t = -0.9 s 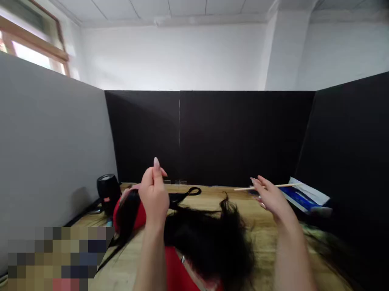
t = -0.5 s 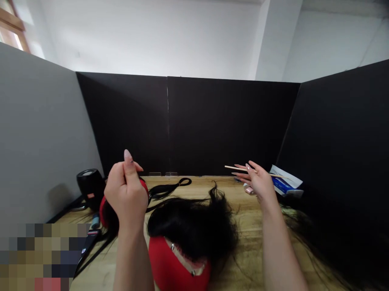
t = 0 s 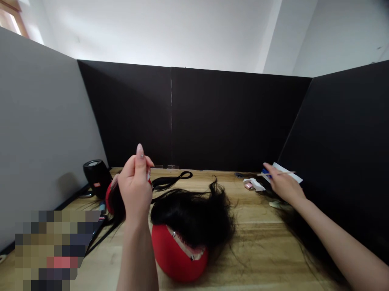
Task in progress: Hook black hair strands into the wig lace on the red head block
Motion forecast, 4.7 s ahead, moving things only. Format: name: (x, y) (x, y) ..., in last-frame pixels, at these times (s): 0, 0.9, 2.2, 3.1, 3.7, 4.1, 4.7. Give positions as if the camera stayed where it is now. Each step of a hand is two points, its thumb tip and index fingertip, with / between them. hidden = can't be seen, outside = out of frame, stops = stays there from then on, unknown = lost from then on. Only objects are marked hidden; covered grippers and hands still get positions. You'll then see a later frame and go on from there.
wooden-handled hook needle: (240, 184) (202, 224) (204, 275) (230, 212) (227, 290) (229, 289) (217, 286)
left hand: (143, 150)/(153, 168) (161, 215)/(157, 233) (159, 256)/(158, 270) (160, 255)/(157, 269) (163, 258)/(159, 274) stops

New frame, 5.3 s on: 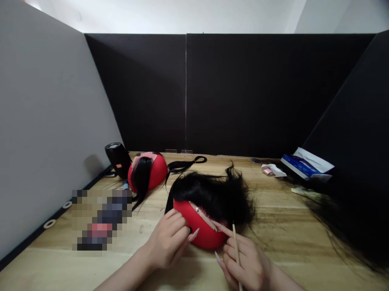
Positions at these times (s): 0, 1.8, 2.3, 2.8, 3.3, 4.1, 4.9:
wooden-handled hook needle: (237, 257) hidden (338, 243) outside (287, 244) (243, 237) (256, 222)
long bundle of black hair strands: (168, 204) (168, 206) (169, 206) (170, 212) (171, 218) stops
left hand: (189, 232)/(187, 243) (192, 234)/(189, 246) (191, 232)/(188, 244) (195, 248)/(191, 259) (214, 257)/(202, 261) (214, 255)/(204, 260) (214, 255)/(206, 262)

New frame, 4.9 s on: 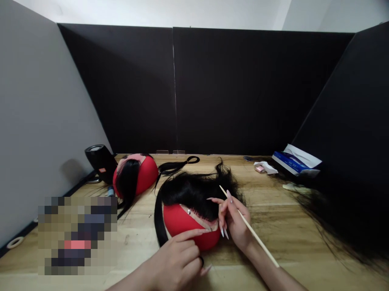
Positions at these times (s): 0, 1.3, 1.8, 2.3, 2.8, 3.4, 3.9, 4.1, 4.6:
wooden-handled hook needle: (248, 226) (258, 221) (258, 224) (258, 225) (259, 226) (258, 225) (257, 223) (258, 225) (260, 230)
right hand: (229, 199)/(222, 214) (220, 218)/(220, 229) (219, 218)/(218, 230) (219, 220)/(217, 230) (219, 220)/(217, 230) (218, 219)/(217, 230) (218, 218)/(217, 229) (219, 218)/(217, 230) (218, 221)/(217, 232)

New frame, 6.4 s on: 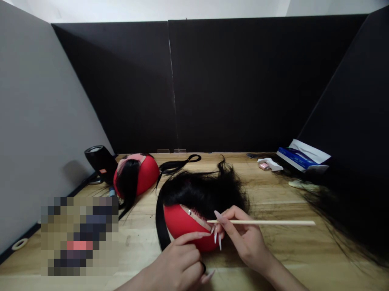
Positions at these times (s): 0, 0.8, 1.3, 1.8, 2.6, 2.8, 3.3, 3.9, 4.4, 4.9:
wooden-handled hook needle: (261, 222) (256, 216) (252, 213) (250, 212) (249, 211) (249, 210) (247, 210) (242, 210) stops
long bundle of black hair strands: (161, 226) (161, 226) (162, 220) (166, 222) (166, 232) (168, 235) (167, 235) stops
left hand: (207, 271)/(196, 280) (197, 267)/(191, 277) (200, 258)/(197, 253) (205, 253)/(204, 247) (215, 285)/(215, 276) outside (233, 279)/(218, 287) (233, 278)/(217, 286) (231, 277)/(218, 284) (232, 278)/(217, 288)
right hand: (220, 218)/(220, 228) (228, 213)/(219, 225) (224, 216)/(219, 228) (224, 214)/(219, 228) (226, 211)/(220, 226) (226, 210)/(219, 225) (226, 213)/(220, 221) (225, 211)/(219, 218) stops

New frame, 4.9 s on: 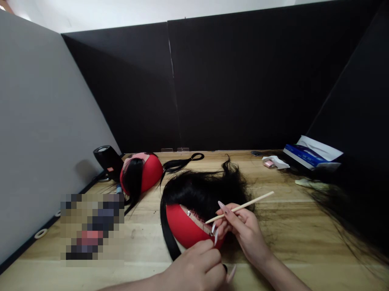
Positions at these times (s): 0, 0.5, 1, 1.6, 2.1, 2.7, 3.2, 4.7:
wooden-handled hook needle: (239, 208) (239, 210) (242, 212) (240, 210) (237, 210) (240, 209) (240, 207) (250, 208)
left hand: (228, 271)/(215, 280) (230, 272)/(215, 279) (228, 273)/(216, 280) (229, 279)/(215, 279) outside outside outside outside
right hand: (222, 207)/(218, 213) (222, 206)/(217, 214) (224, 210)/(218, 215) (224, 208)/(220, 216) (223, 209)/(219, 219) (222, 209)/(218, 219) (222, 208)/(220, 219) (221, 207)/(226, 226)

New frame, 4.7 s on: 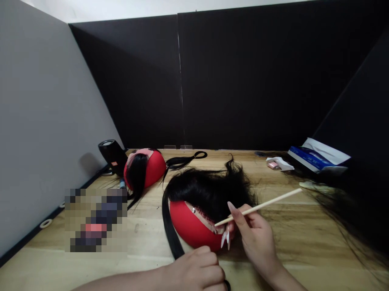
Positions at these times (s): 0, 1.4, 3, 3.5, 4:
wooden-handled hook needle: (258, 208) (273, 160) hidden hidden hidden
long bundle of black hair strands: (170, 230) (169, 229) (164, 222) stops
left hand: outside/(219, 288) outside (217, 258)/(208, 269) (227, 270)/(211, 276) (224, 270)/(212, 276)
right hand: (229, 206)/(233, 225) (262, 152)/(252, 166) unknown

